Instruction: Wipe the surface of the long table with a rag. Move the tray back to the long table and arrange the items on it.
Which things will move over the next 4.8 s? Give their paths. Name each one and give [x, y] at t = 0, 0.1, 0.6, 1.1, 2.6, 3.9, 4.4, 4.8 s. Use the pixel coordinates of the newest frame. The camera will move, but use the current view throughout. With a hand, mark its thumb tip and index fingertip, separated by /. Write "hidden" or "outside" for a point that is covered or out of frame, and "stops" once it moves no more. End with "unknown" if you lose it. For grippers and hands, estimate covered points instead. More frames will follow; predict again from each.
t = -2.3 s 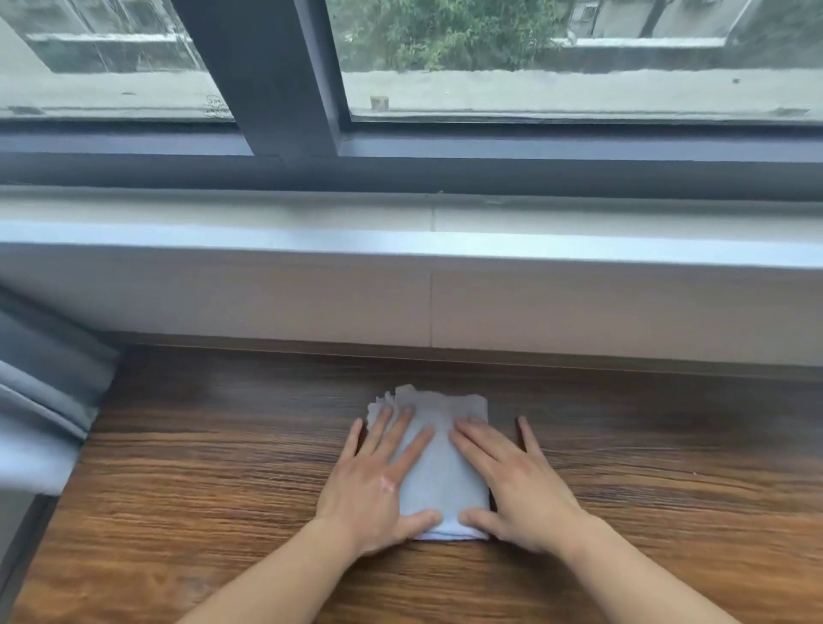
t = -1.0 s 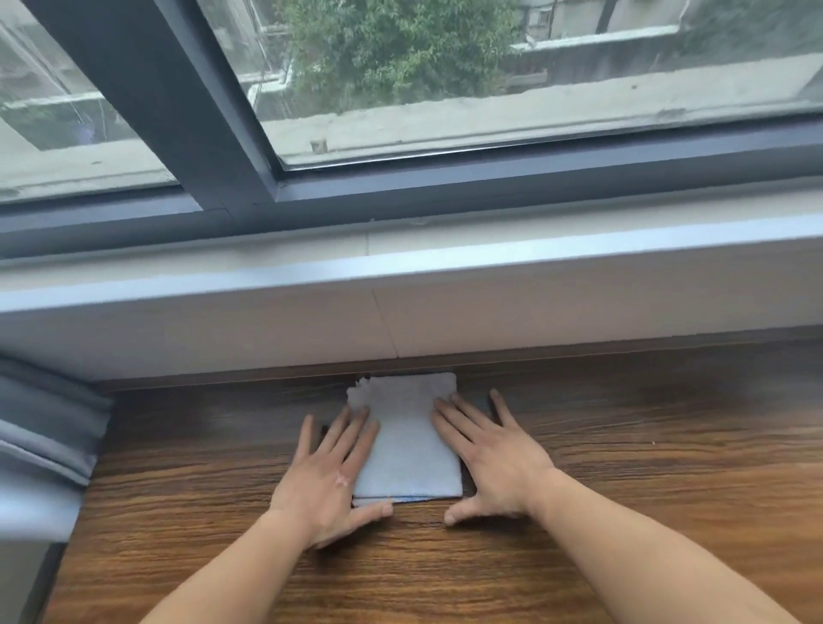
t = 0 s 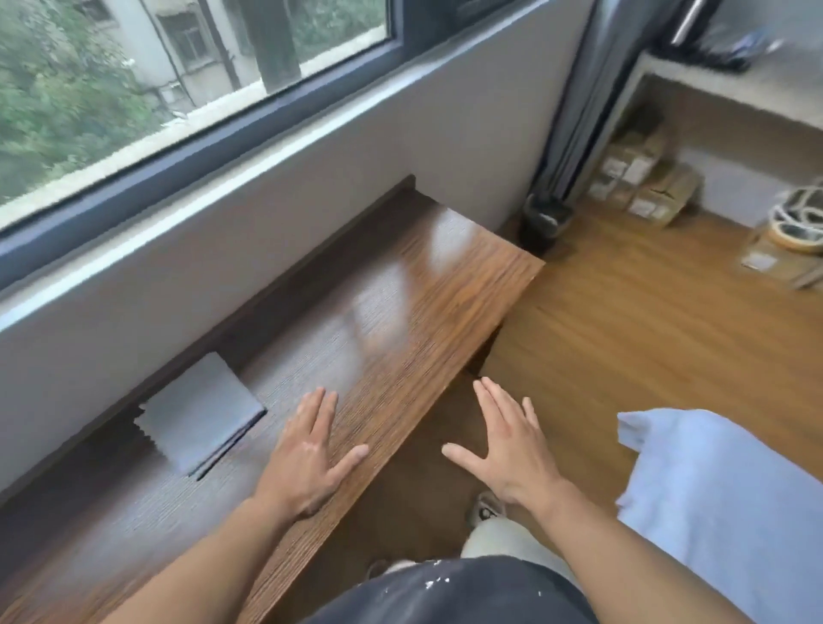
clear drinking glass: hidden hidden hidden hidden [738, 4] [725, 18] stops
clear drinking glass: hidden hidden hidden hidden [763, 3] [748, 16] [744, 13] [741, 17]
left hand: [365, 444]/[333, 393] [410, 438]/[382, 396] [617, 398]/[563, 382] [641, 276]/[612, 279] [673, 65]/[646, 79] [651, 45]/[648, 39] [656, 38]/[643, 47] [670, 46]/[643, 48]
right hand: [448, 444]/[477, 379] [487, 442]/[514, 392] [666, 416]/[661, 409] [710, 296]/[711, 307] [726, 73]/[724, 90] [737, 41]/[756, 34] [732, 36]/[757, 30] [734, 32]/[757, 27]

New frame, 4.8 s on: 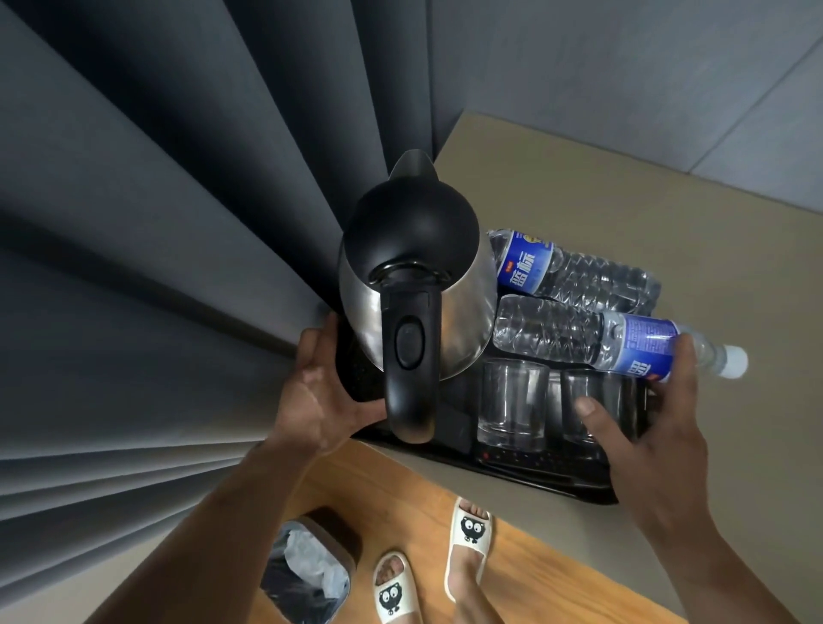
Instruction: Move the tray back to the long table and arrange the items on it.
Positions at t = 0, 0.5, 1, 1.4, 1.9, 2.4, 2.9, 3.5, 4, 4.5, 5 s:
black tray: [486, 383] [485, 406] [448, 560] outside outside hidden hidden hidden hidden hidden hidden
steel kettle with black lid: [415, 286] [410, 317] [290, 505] outside hidden hidden hidden hidden hidden hidden hidden
water bottle with blue label: [572, 274] [569, 291] [574, 392] [535, 593] outside hidden hidden hidden hidden hidden hidden
water bottle with blue label: [611, 341] [616, 363] [660, 528] outside hidden hidden hidden hidden hidden hidden hidden
clear drinking glass: [513, 405] [523, 442] outside hidden hidden hidden hidden hidden hidden hidden hidden
clear drinking glass: [592, 412] [603, 447] outside hidden hidden hidden hidden hidden hidden hidden hidden
black remote with red button: [540, 463] [547, 497] outside outside hidden hidden hidden hidden hidden hidden hidden
left hand: [391, 386]/[346, 331] [388, 400]/[352, 375] outside/[225, 465] outside unknown
right hand: [583, 405]/[677, 331] [579, 444]/[684, 360] outside/[798, 541] outside outside unknown

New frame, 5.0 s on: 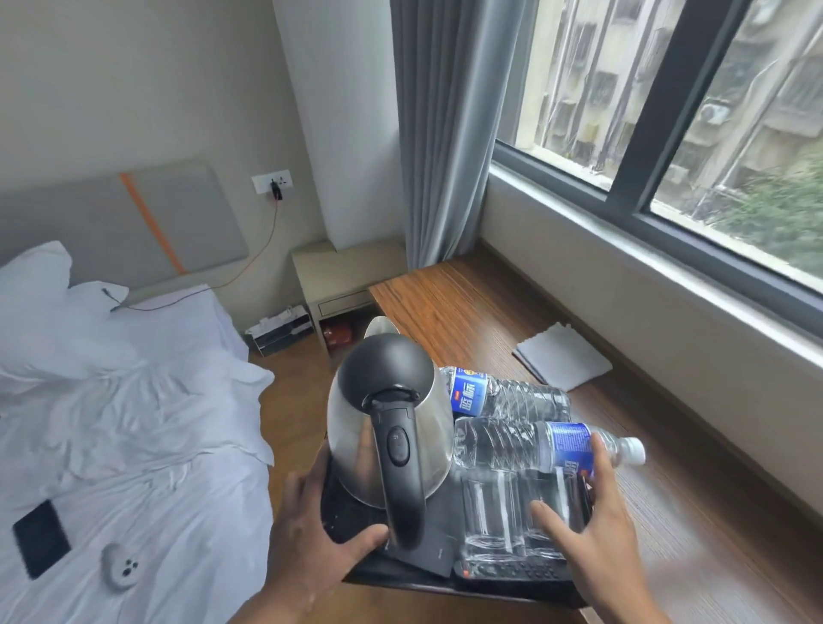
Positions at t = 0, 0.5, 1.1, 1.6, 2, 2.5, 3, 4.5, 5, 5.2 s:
black tray: [457, 502] [420, 362] [420, 296] [413, 276] [415, 280] [421, 292] [423, 302] [436, 295] stops
steel kettle with black lid: [390, 422] [377, 315] [389, 264] [407, 243] [420, 246] [427, 260] [429, 269] [430, 256] stops
water bottle with blue label: [502, 399] [461, 295] [463, 251] [465, 251] [470, 264] [472, 279] [471, 290] [475, 285] stops
water bottle with blue label: [545, 446] [491, 330] [481, 282] [467, 284] [466, 297] [467, 312] [467, 320] stops
clear drinking glass: [491, 515] [439, 375] [440, 311] [423, 294] [421, 300] [424, 313] [427, 321] stops
clear drinking glass: [550, 512] [489, 379] [477, 321] [453, 316] [445, 327] [446, 339] stops
black remote with red button: [514, 570] [460, 417] [446, 347] [413, 325] [407, 329] [412, 340] [415, 346] stops
slim black remote: [427, 549] [400, 393] [399, 316] [387, 284] [389, 283] [395, 295] [399, 304] stops
left hand: [387, 530]/[326, 438] [373, 372]/[336, 325] [372, 258]/[360, 276] [375, 270]/[381, 233] [379, 265]/[397, 240] [386, 275]/[407, 256] [393, 288]/[408, 267] [390, 255]/[404, 234] [416, 211]/[428, 192] [445, 199]/[459, 175]
right hand: [530, 514]/[589, 430] [474, 379]/[526, 322] [461, 325]/[512, 283] [434, 304]/[490, 284] [432, 311]/[484, 296] [436, 321]/[487, 315] [439, 325]/[484, 323] [434, 288]/[482, 304] [471, 289]/[505, 285] [481, 281]/[508, 273]

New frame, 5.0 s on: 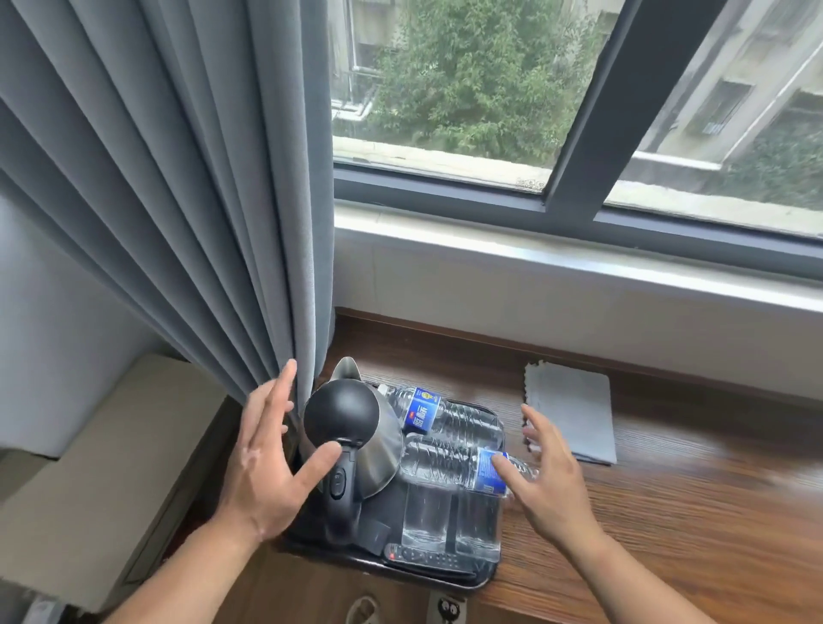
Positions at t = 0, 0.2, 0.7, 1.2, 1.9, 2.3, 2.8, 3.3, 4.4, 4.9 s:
water bottle with blue label: [444, 417] [444, 417] [413, 407] [477, 398] [503, 418] [500, 415] [500, 415] [500, 415] [501, 409] [502, 407]
water bottle with blue label: [467, 468] [467, 468] [467, 468] [467, 468] [474, 470] [477, 474] [460, 457] [448, 428] [454, 396] [453, 390]
left hand: [332, 445]/[290, 363] [420, 413]/[375, 320] [509, 533]/[473, 460] [512, 519]/[473, 443] [449, 469]/[467, 434] [453, 503]/[467, 455] [460, 480]/[449, 432] [460, 460]/[439, 415] [472, 443]/[441, 416] [469, 438]/[439, 408]
right hand: [490, 461]/[518, 411] [461, 417]/[471, 369] [408, 427]/[405, 389] [468, 410]/[468, 367] [517, 437]/[492, 368] [561, 466]/[545, 419] [524, 473]/[518, 454] [515, 480]/[532, 432] [479, 450]/[485, 418] [479, 446]/[488, 414]

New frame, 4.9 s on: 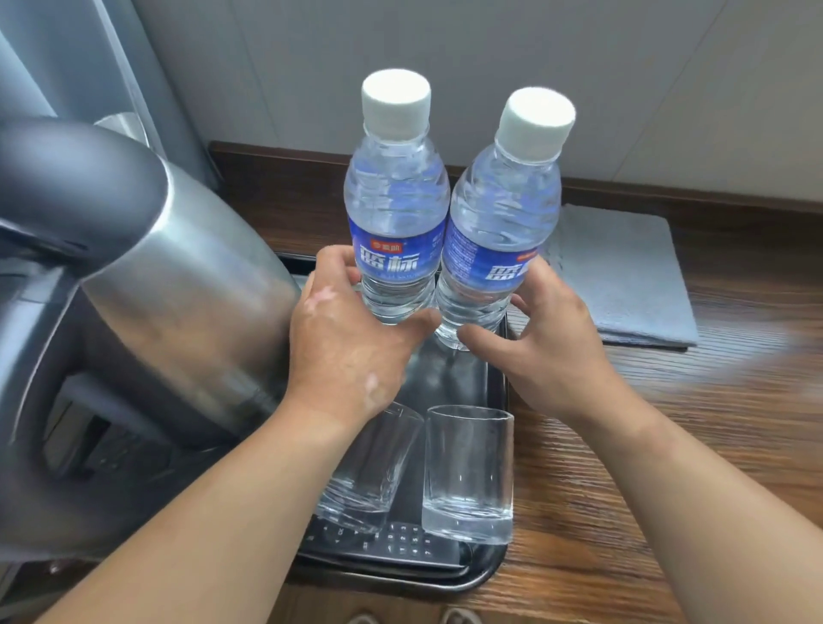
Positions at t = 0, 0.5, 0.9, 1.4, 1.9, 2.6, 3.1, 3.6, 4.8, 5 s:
clear drinking glass: [370, 470] [370, 470] [370, 470] [370, 470] [370, 470] [370, 470] [359, 457] [353, 452] [377, 395] [379, 395]
clear drinking glass: [468, 473] [468, 473] [468, 473] [468, 473] [468, 473] [468, 473] [465, 454] [464, 375] stops
left hand: [439, 309]/[377, 261] [429, 301]/[388, 267] [432, 300]/[387, 259] [427, 292]/[392, 254] [425, 290]/[388, 250] [389, 554]/[387, 391] [362, 521]/[368, 380] [362, 521]/[351, 381] [363, 355]/[370, 347] [366, 383]/[345, 354]
right hand: [459, 325]/[472, 262] [443, 325]/[483, 256] [459, 326]/[476, 261] [451, 324]/[481, 254] [456, 326]/[481, 252] [502, 599]/[501, 426] [484, 522]/[472, 397] [483, 382]/[468, 323] [537, 414]/[519, 354] [528, 440]/[526, 357]

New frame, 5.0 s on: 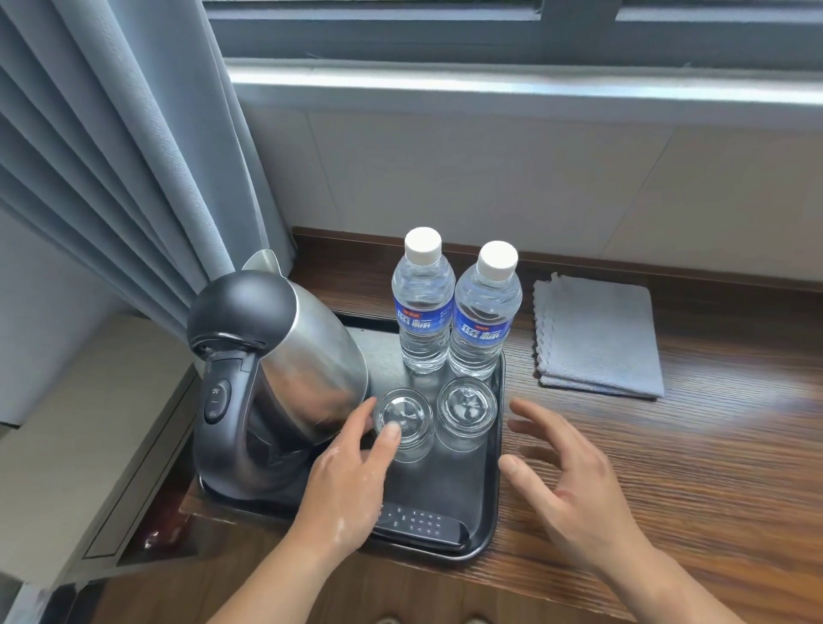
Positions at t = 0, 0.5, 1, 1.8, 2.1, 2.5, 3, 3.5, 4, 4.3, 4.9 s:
clear drinking glass: [405, 425] [403, 405] [406, 390] stops
black remote with red button: [414, 524] [414, 524] [414, 524] [414, 524] [409, 520] [414, 518] [455, 523] [455, 523] [455, 523] [442, 521] [417, 518]
slim black remote: hidden hidden hidden [313, 487] [313, 487] [313, 487] [313, 487] [302, 491] [279, 498] [286, 503] [425, 468]
left hand: [397, 418]/[384, 394] [399, 453]/[385, 404] [399, 440]/[393, 384] [343, 571]/[336, 492] [356, 568]/[346, 490] [350, 565]/[344, 490] [193, 500]/[190, 444] [218, 481]/[222, 423] [221, 501]/[218, 437] [217, 522]/[216, 461] [375, 542]/[378, 495]
right hand: [502, 461]/[508, 404] [453, 455]/[488, 395] [455, 430]/[493, 378] [466, 537]/[472, 492] [452, 529]/[455, 483] [452, 536]/[457, 490] [309, 512]/[335, 481] [313, 521]/[343, 512] [317, 544]/[353, 530] [332, 548]/[365, 524] [476, 508]/[484, 469]

